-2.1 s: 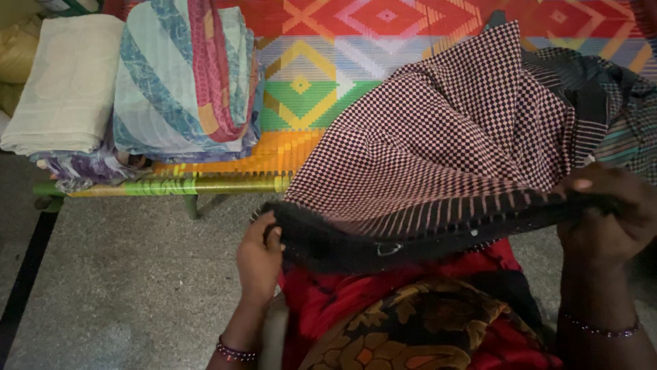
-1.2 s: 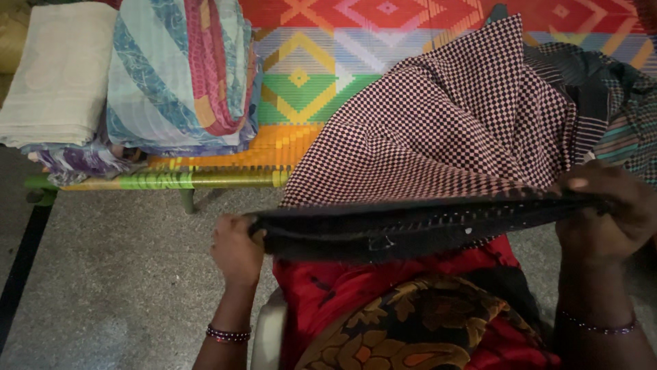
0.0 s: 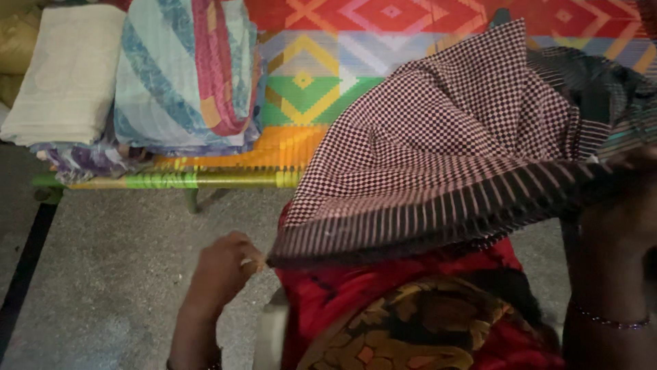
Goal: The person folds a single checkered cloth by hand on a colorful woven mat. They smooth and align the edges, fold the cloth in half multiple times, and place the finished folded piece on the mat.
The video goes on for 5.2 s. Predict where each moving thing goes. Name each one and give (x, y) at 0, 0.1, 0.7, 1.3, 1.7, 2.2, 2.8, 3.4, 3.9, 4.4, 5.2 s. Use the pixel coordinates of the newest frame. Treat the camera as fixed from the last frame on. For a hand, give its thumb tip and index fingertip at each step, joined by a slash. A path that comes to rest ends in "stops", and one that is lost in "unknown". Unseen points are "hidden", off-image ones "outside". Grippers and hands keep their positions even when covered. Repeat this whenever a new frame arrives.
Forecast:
pink and black checkered cloth: (443, 154) (443, 153) (441, 155) (443, 157) (443, 157) (443, 157) (445, 158) (439, 144) (448, 136) (458, 135) (442, 148)
left hand: (256, 265)/(257, 261) (266, 264)/(266, 260) (317, 280)/(326, 244) (297, 238)/(302, 234) (280, 231)/(291, 209) (283, 242)/(291, 237) (283, 253)/(283, 246) (251, 224)/(243, 221) (211, 159)/(215, 152) (375, 199)/(386, 127) (253, 151)/(267, 144)
right hand: (641, 164)/(614, 168) (640, 165)/(612, 170) (617, 167)/(596, 172) (625, 167)/(612, 171) (624, 168)/(597, 174) (621, 163)/(605, 165) (595, 176)/(584, 166) (631, 161)/(614, 161) (629, 143)/(619, 141) (406, 205)/(397, 190) (396, 224)/(383, 201)

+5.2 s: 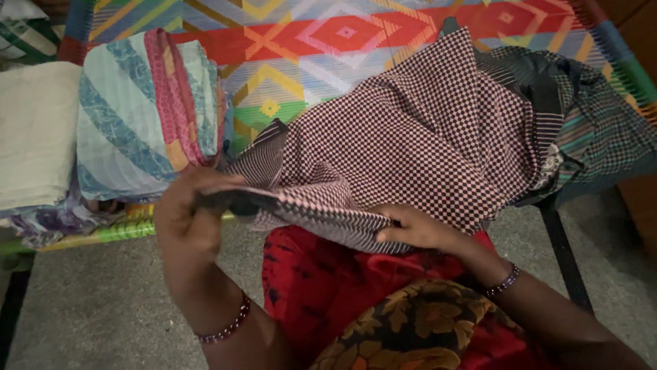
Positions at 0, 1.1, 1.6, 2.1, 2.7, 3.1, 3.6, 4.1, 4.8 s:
pink and black checkered cloth: (406, 159) (395, 155) (396, 151) (390, 149) (403, 138) (387, 138) (402, 144) stops
left hand: (218, 190)/(232, 181) (185, 170)/(187, 161) (163, 169)/(165, 163) (172, 170)/(173, 166) (358, 221)/(372, 211) (324, 187)/(334, 170) (263, 172)/(269, 149) (263, 174)/(267, 152) (258, 174)/(261, 154)
right hand: (375, 237)/(361, 215) (379, 237)/(371, 225) (389, 232)/(393, 220) (392, 195)/(390, 182) (363, 180)/(363, 164) (443, 144)/(433, 143) (399, 230)/(386, 223) (382, 223)/(379, 207) (398, 214)/(395, 206)

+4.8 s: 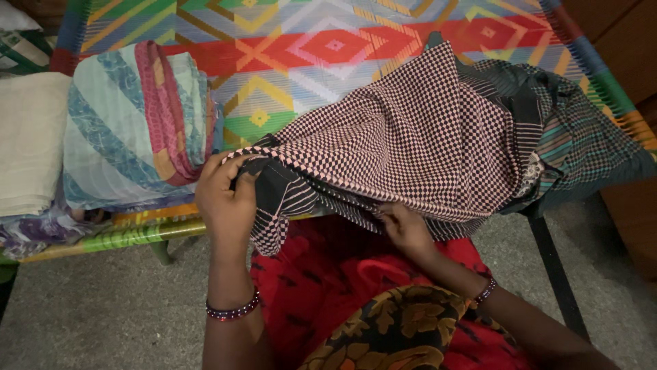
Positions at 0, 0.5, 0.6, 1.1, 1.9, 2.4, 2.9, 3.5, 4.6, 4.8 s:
pink and black checkered cloth: (390, 152) (391, 154) (392, 153) (395, 148) (394, 146) (387, 157) (386, 154) (381, 152) (366, 152) (364, 150)
left hand: (247, 176)/(250, 157) (245, 178)/(247, 157) (245, 178)/(245, 158) (236, 178)/(236, 159) (238, 179)/(244, 158) (371, 210)/(378, 167) (373, 203)/(369, 181) (296, 182)/(284, 164) (233, 190)/(216, 180) (232, 188)/(215, 179)
right hand: (386, 218)/(383, 211) (376, 241)/(378, 228) (379, 235)/(380, 226) (407, 207)/(409, 180) (415, 197)/(416, 184) (384, 190)/(386, 180) (384, 189)/(387, 177) (405, 239)/(404, 207) (454, 179)/(460, 149) (477, 158)/(478, 131)

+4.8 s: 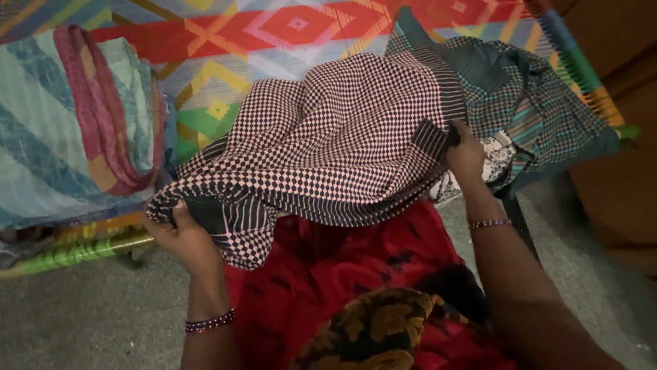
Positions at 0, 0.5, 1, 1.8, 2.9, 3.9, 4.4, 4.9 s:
pink and black checkered cloth: (334, 149) (333, 152) (332, 149) (330, 152) (317, 219) (309, 233) (321, 217) (310, 198)
left hand: (182, 205)/(161, 196) (214, 205)/(198, 190) (215, 204)/(199, 188) (219, 206)/(206, 189) (292, 262)/(300, 248) (287, 253)/(276, 183) (271, 233)/(280, 212) (193, 146)/(181, 128)
right hand: (458, 148)/(458, 119) (417, 131)/(433, 113) (430, 138)/(413, 123) (450, 153)/(442, 141) (332, 161)/(330, 116) (321, 225)/(316, 190) (416, 177)/(400, 155) (380, 233)/(371, 215)

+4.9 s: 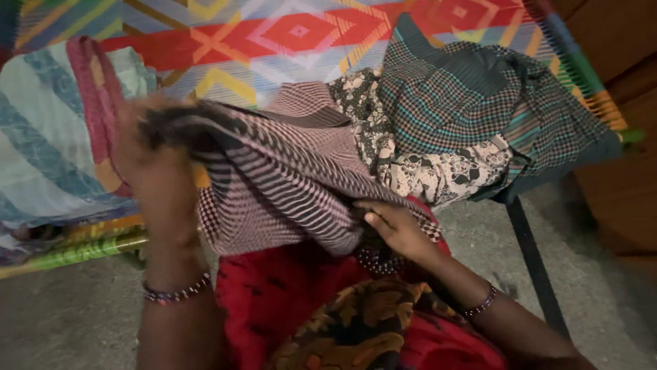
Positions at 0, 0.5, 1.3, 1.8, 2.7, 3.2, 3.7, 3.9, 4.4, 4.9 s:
pink and black checkered cloth: (298, 180) (268, 178) (292, 179) (293, 181) (311, 164) (251, 13) (331, 130) (328, 138) (320, 143) (327, 151)
left hand: (189, 126)/(179, 109) (79, 55)/(61, 41) (112, 167)/(97, 162) (115, 164)/(101, 160) outside outside (187, 226)/(178, 220) (199, 236)/(200, 231) (137, 226)/(155, 216) (198, 237)/(189, 242)
right hand: (367, 217)/(359, 202) (385, 203)/(382, 188) (433, 176)/(432, 165) (417, 184)/(433, 169) outside (510, 9)/(495, 23) (503, 155)/(493, 150) (488, 172)/(478, 166) (497, 163)/(486, 165) (468, 195)/(464, 189)

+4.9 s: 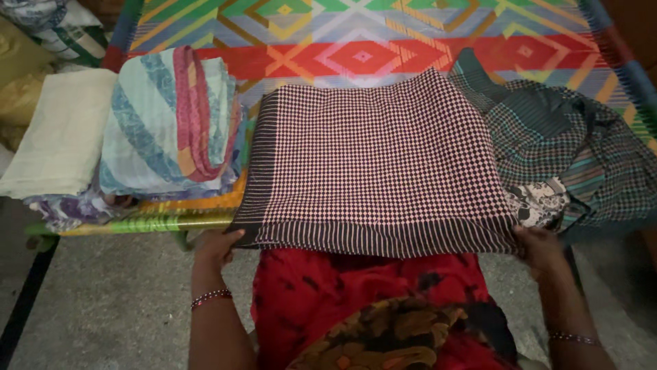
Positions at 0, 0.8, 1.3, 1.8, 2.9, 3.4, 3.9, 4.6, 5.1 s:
pink and black checkered cloth: (375, 170) (401, 184) (338, 184) (337, 187) (338, 187) (338, 191) (342, 185) (346, 195) (342, 197)
left hand: (243, 231)/(234, 235) (264, 261)/(244, 255) (277, 199)/(306, 204) (313, 218)/(310, 201) (350, 162)/(338, 150) (347, 156)/(345, 147) (380, 164)/(369, 152) (312, 215)/(305, 189) (293, 222)/(287, 207)
right hand: (513, 233)/(509, 226) (594, 205)/(596, 195) (298, 256)/(282, 228) (335, 282)/(335, 226) (367, 264)/(359, 252) (401, 280)/(405, 277) (355, 275)/(354, 262) (409, 276)/(391, 257) (398, 278)/(401, 277)

